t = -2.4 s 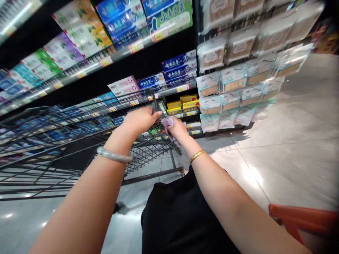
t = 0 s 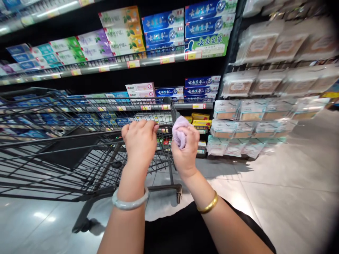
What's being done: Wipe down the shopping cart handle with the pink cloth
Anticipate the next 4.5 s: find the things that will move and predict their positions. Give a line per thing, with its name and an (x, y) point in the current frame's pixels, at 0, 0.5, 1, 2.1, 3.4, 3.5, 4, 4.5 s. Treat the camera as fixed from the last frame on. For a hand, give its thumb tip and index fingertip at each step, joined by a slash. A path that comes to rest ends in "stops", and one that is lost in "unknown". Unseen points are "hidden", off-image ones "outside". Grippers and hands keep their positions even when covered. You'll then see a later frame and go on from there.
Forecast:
light pink-purple cloth: (180, 131) (173, 135) (180, 133) (180, 141) (174, 152) (173, 153) (167, 162) (161, 160)
right hand: (178, 138)/(179, 131) (176, 142)/(171, 137) (180, 143)/(177, 137) (181, 149)/(177, 142) (179, 157)/(171, 152) (178, 159)/(171, 155) (170, 163)/(164, 160) (161, 164)/(155, 158)

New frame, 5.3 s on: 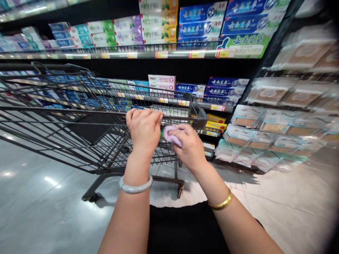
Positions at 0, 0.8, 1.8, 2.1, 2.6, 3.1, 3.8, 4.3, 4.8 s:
light pink-purple cloth: (172, 135) (176, 121) (191, 124) (181, 127) (188, 127) (193, 125) (181, 133) (192, 126) (184, 130)
black wire shopping cart: (114, 131) (110, 128) (122, 132) (126, 132) (127, 135) stops
left hand: (160, 116)/(164, 117) (154, 116)/(157, 118) (167, 116)/(168, 119) (169, 116)/(170, 118) (171, 116)/(172, 118) (172, 116)/(174, 117) (173, 116)/(172, 118) (171, 115)/(174, 119) (165, 116)/(171, 119)
right hand: (176, 144)/(168, 137) (181, 127)/(175, 115) (195, 129)/(191, 118) (189, 131)/(184, 121) (193, 131)/(188, 121) (193, 130)/(187, 122) (185, 138)/(178, 130) (192, 133)/(188, 123) (187, 133)/(182, 122)

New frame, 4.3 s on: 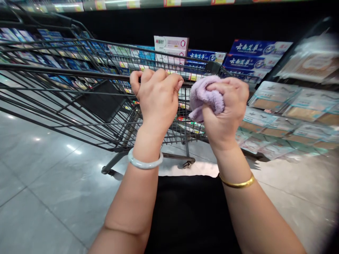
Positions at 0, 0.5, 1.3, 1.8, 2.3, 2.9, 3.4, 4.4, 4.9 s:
light pink-purple cloth: (204, 97) (193, 102) (192, 113) (183, 121) (180, 124) (184, 125) (176, 130) (182, 132) (184, 134)
left hand: (180, 80)/(182, 88) (172, 81)/(178, 87) (174, 80)/(180, 87) stops
right hand: (203, 107)/(200, 92) (196, 106)/(192, 91) (195, 117)/(191, 107) (191, 122)/(185, 114) (187, 128)/(178, 120) (186, 128)/(179, 123) (174, 136)/(170, 134) (181, 136)/(177, 135) (184, 135)/(183, 138)

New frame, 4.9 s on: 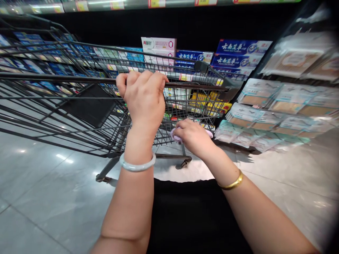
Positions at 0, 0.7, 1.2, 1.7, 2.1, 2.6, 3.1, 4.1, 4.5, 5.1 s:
light pink-purple cloth: (177, 135) (176, 102) (154, 100) (171, 97) (168, 102) (185, 104) (186, 106) (168, 121) (169, 119) (174, 118)
black wire shopping cart: (119, 109) (114, 102) (110, 99) (116, 102) (116, 103) (120, 104) (122, 105) (124, 105) stops
left hand: (163, 81)/(168, 84) (127, 76)/(133, 83) (140, 81)/(148, 85) (144, 80)/(150, 89) (147, 81)/(151, 91) (153, 82)/(151, 91) (153, 78)/(150, 92) (150, 75)/(150, 91) (150, 74)/(149, 90) (150, 74)/(150, 88)
right hand: (178, 136)/(176, 139) (181, 105)/(172, 96) (166, 102)/(156, 88) (182, 99)/(174, 85) (179, 103)/(170, 90) (185, 104)/(180, 96) (187, 108)/(182, 98) (174, 123)/(168, 114) (173, 123)/(168, 116) (176, 124)/(169, 118)

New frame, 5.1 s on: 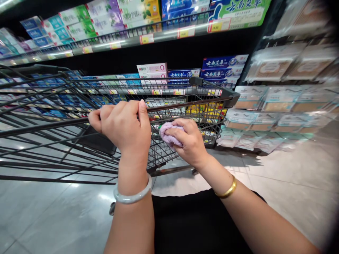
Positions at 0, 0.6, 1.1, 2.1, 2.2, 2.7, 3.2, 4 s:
light pink-purple cloth: (170, 133) (160, 142) (157, 147) (168, 148) (169, 150) (174, 150) (178, 147) (172, 140)
left hand: (144, 103)/(146, 112) (144, 104)/(146, 113) (144, 104)/(145, 114) (145, 109)/(144, 112) (146, 111)/(145, 110) (142, 110)/(147, 108) (141, 111)/(148, 107) (118, 113)/(127, 105)
right hand: (173, 139)/(165, 135) (164, 144)/(155, 141) (165, 149)/(157, 149) (167, 158)/(163, 155) (168, 157)/(164, 154) (175, 155)/(172, 153) (178, 152)/(175, 150) (175, 143)/(168, 140)

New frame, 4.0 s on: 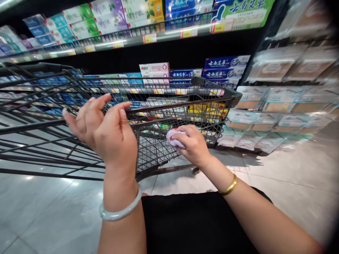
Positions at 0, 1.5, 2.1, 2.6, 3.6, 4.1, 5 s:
light pink-purple cloth: (175, 138) (150, 122) (140, 139) (146, 135) (140, 144) (137, 140) (137, 138)
black wire shopping cart: (127, 128) (106, 131) (108, 131) (110, 132) (110, 132) (105, 132) (111, 131)
left hand: (125, 110)/(133, 103) (113, 117)/(122, 109) (115, 116)/(123, 111) (114, 115)/(121, 110) (114, 116)/(121, 109) (71, 126)/(88, 111) (101, 126)/(107, 126)
right hand: (177, 142)/(171, 138) (148, 127)/(142, 121) (144, 143)/(136, 139) (144, 141)/(137, 136) (139, 148)/(134, 146) (141, 145)/(134, 143) (139, 145)/(131, 142)

